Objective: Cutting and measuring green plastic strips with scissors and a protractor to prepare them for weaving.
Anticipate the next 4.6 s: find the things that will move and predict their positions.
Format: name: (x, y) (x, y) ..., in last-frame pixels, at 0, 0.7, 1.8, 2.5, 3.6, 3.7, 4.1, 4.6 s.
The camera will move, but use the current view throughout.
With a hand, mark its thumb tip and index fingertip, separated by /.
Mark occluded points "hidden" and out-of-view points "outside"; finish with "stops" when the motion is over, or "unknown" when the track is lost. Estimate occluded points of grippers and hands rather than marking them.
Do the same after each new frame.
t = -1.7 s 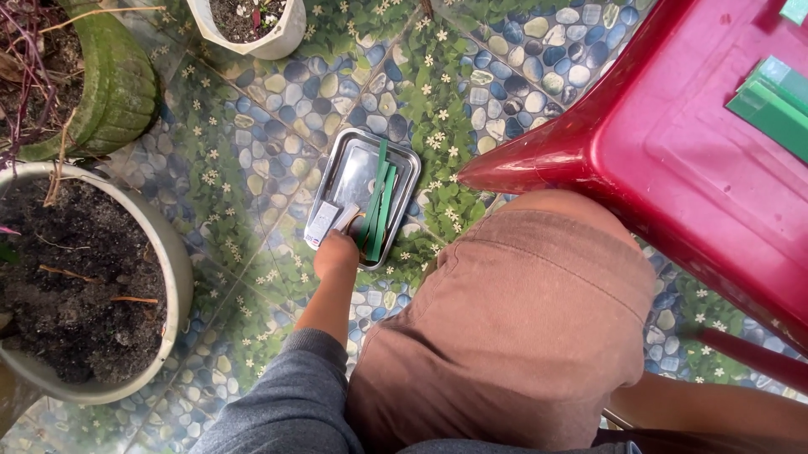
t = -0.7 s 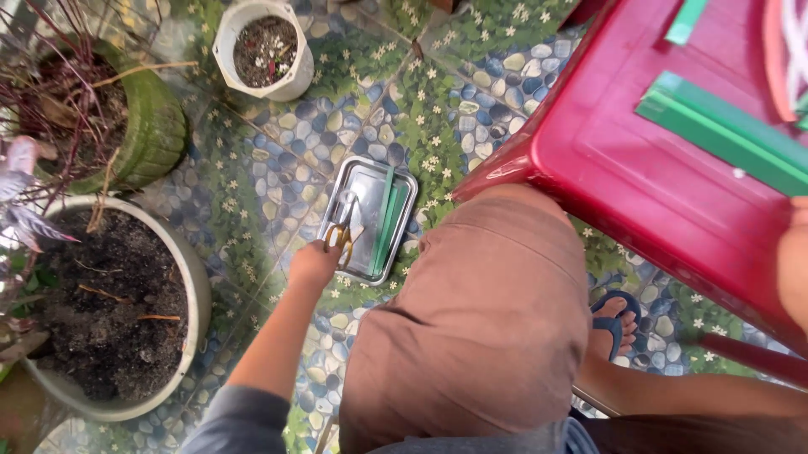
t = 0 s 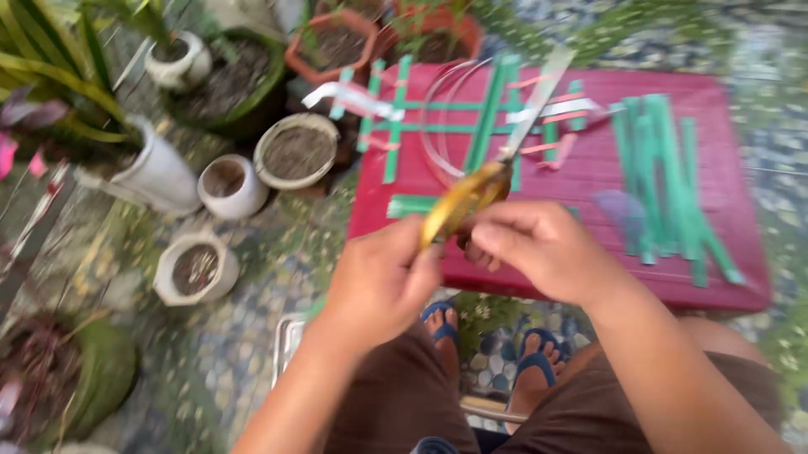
yellow-handled scissors: (495, 170) (710, 100) (659, 136) (676, 135) (616, 162) (612, 159) (563, 186) (554, 192)
long green plastic strip: (316, 308) (486, 224) (533, 122) (438, 187) (431, 206) (429, 199) (405, 201) (405, 203)
left hand: (428, 251)/(422, 256) (556, 133)/(565, 142) (527, 122)/(538, 140) (551, 151)/(530, 190) (552, 174)/(528, 205) (542, 158)/(519, 191) (513, 139)/(516, 159) (514, 140)/(517, 158)
right hand: (481, 235)/(463, 241) (674, 133)/(665, 127) (645, 163)/(632, 164) (595, 171)/(595, 174) (572, 195)/(582, 174) (571, 197)/(579, 185) (548, 213)/(550, 209) (541, 219)/(542, 214)

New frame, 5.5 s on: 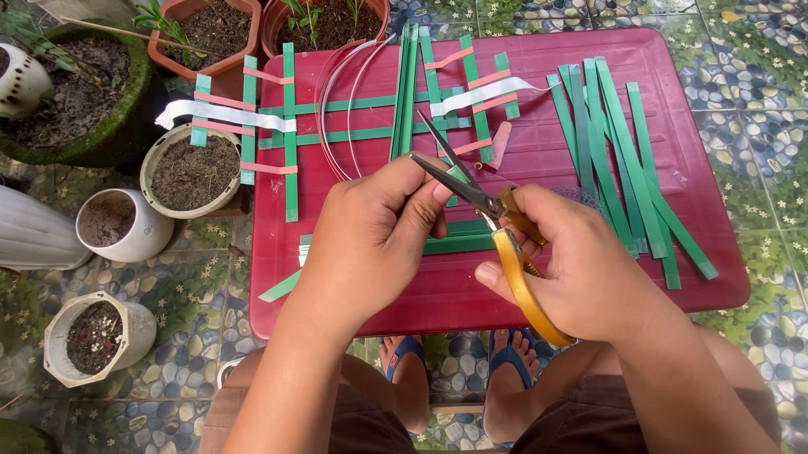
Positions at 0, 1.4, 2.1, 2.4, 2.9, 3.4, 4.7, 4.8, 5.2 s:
yellow-handled scissors: (497, 217) (499, 222) (500, 229) (497, 229) (502, 232) (503, 225) (503, 234) stops
long green plastic strip: (292, 282) (294, 296) (279, 316) (269, 324) (273, 322) (291, 310) (269, 332) (277, 325) hidden
left hand: (440, 187)/(442, 208) (444, 190)/(452, 215) (441, 193)/(452, 222) (436, 190)/(446, 219) (443, 197)/(459, 221) (456, 201)/(469, 222) (443, 193)/(454, 220) (452, 200)/(466, 224) (447, 197)/(463, 222)
right hand: (480, 268)/(524, 248) (494, 267)/(516, 256) (492, 259)/(520, 262) (488, 253)/(519, 264) (483, 257)/(521, 260) (471, 253)/(489, 223) (484, 245)/(535, 260) (483, 252)/(536, 257) (489, 246)/(540, 260)

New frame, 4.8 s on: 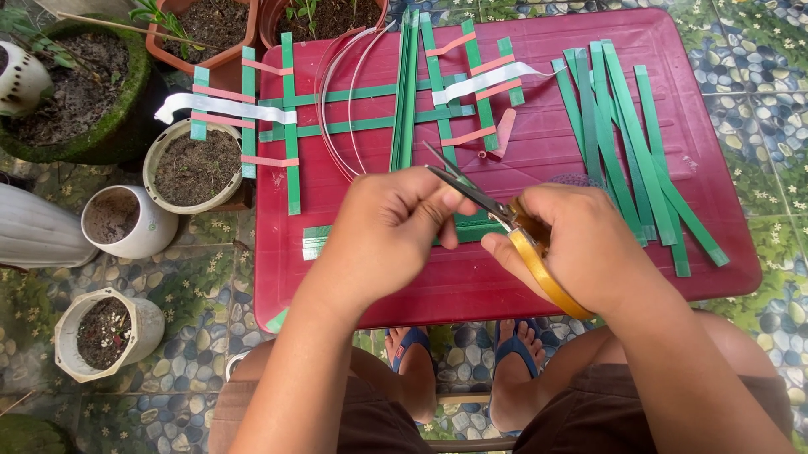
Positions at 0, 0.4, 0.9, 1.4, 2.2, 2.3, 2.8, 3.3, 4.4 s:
yellow-handled scissors: (513, 223) (511, 222) (509, 225) (510, 230) (506, 232) (507, 230) (505, 230) (498, 235) (502, 246)
long green plastic strip: (279, 319) hidden hidden hidden hidden hidden hidden hidden (406, 248)
left hand: (454, 189)/(469, 214) (449, 186)/(465, 211) (456, 190)/(473, 216) (455, 196)/(473, 218) (448, 195)/(468, 218) (449, 193)/(466, 217) (449, 195)/(468, 219) (443, 190)/(460, 218) (459, 204)/(471, 231)
right hand: (487, 242)/(541, 246) (493, 236)/(545, 250) (491, 245)/(540, 249) (502, 251)/(543, 256) (505, 252)/(541, 258) (506, 251)/(540, 259) (488, 249)/(534, 261) (492, 254)/(518, 266) (499, 273)/(525, 290)

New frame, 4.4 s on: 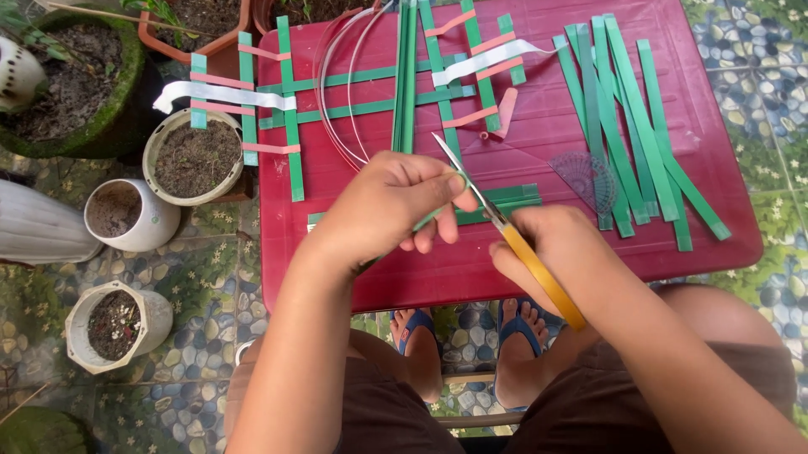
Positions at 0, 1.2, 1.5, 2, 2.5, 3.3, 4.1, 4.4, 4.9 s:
yellow-handled scissors: (505, 227) (604, 281) (580, 297) (575, 302) (574, 300) (574, 302) (570, 303) (574, 319) (664, 248)
long green plastic strip: (410, 231) (469, 303) (451, 329) (445, 339) (445, 337) (449, 335) (449, 332) (451, 334) (451, 318)
left hand: (461, 185)/(474, 212) (549, 229)/(562, 256) (531, 259)/(544, 275) (525, 264)/(535, 282) (522, 265)/(532, 283) (525, 267)/(532, 284) (525, 271)/(533, 291) (529, 270)/(533, 290) (525, 217)/(537, 244)
right hand: (502, 254)/(528, 269) (590, 303)/(618, 323) (575, 314)/(585, 330) (567, 321)/(577, 338) (567, 326)/(576, 341) (560, 328)/(569, 342) (564, 325)/(574, 340) (569, 340)/(579, 349) (617, 261)/(634, 261)

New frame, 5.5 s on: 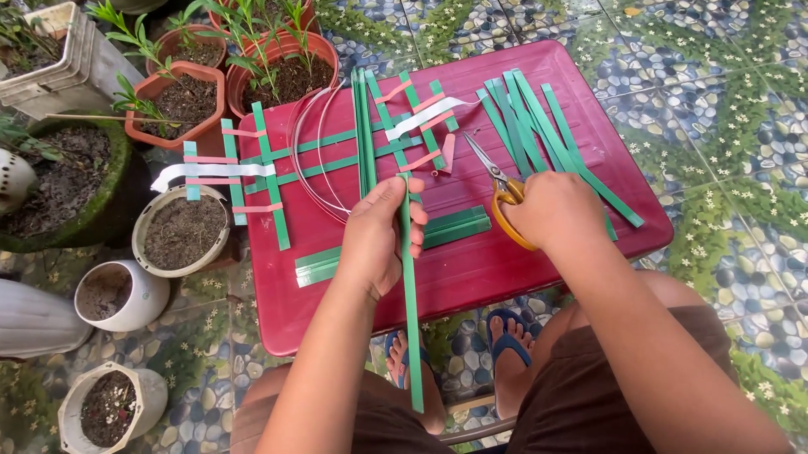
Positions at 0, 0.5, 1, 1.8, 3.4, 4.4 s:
yellow-handled scissors: (502, 184) (478, 197) (448, 191) stops
long green plastic strip: (410, 290) (401, 284) (392, 275) (386, 265) outside outside
left hand: (402, 184)/(422, 187) (389, 178)/(410, 179) (377, 173)/(400, 177) (375, 171)/(400, 175) outside (201, 453)/outside
right hand: (504, 209)/(527, 212) (503, 209)/(504, 196) (484, 131)/(474, 127) (490, 261)/(485, 272) (479, 286)/(466, 269) (478, 290)/(463, 275)

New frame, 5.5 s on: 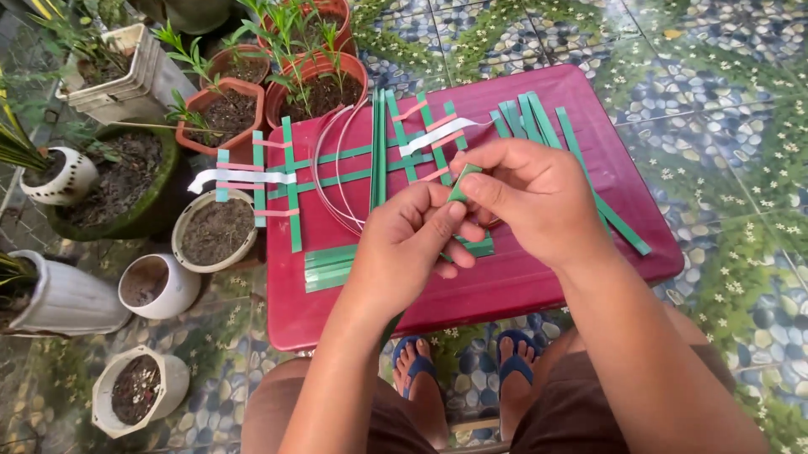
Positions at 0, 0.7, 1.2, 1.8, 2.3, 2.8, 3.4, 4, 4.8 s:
long green plastic strip: (454, 199) (383, 162) (359, 161) (387, 163) (402, 165) (407, 161) (409, 161) (409, 160) (412, 154)
clear plastic protractor: (536, 221) (536, 221) (535, 230) (530, 189) (441, 226) stops
left hand: (459, 205)/(462, 219) (397, 235)/(408, 191) (396, 208)/(394, 221) (400, 220)/(408, 198) (415, 223)/(422, 199) stops
right hand: (466, 179)/(459, 170) (520, 213)/(543, 182) (514, 222)/(538, 194) (531, 176)/(533, 188) (433, 235)/(437, 213) (431, 228)/(434, 213) (435, 230)/(435, 214) (434, 232)/(431, 219) (433, 230)/(428, 224)

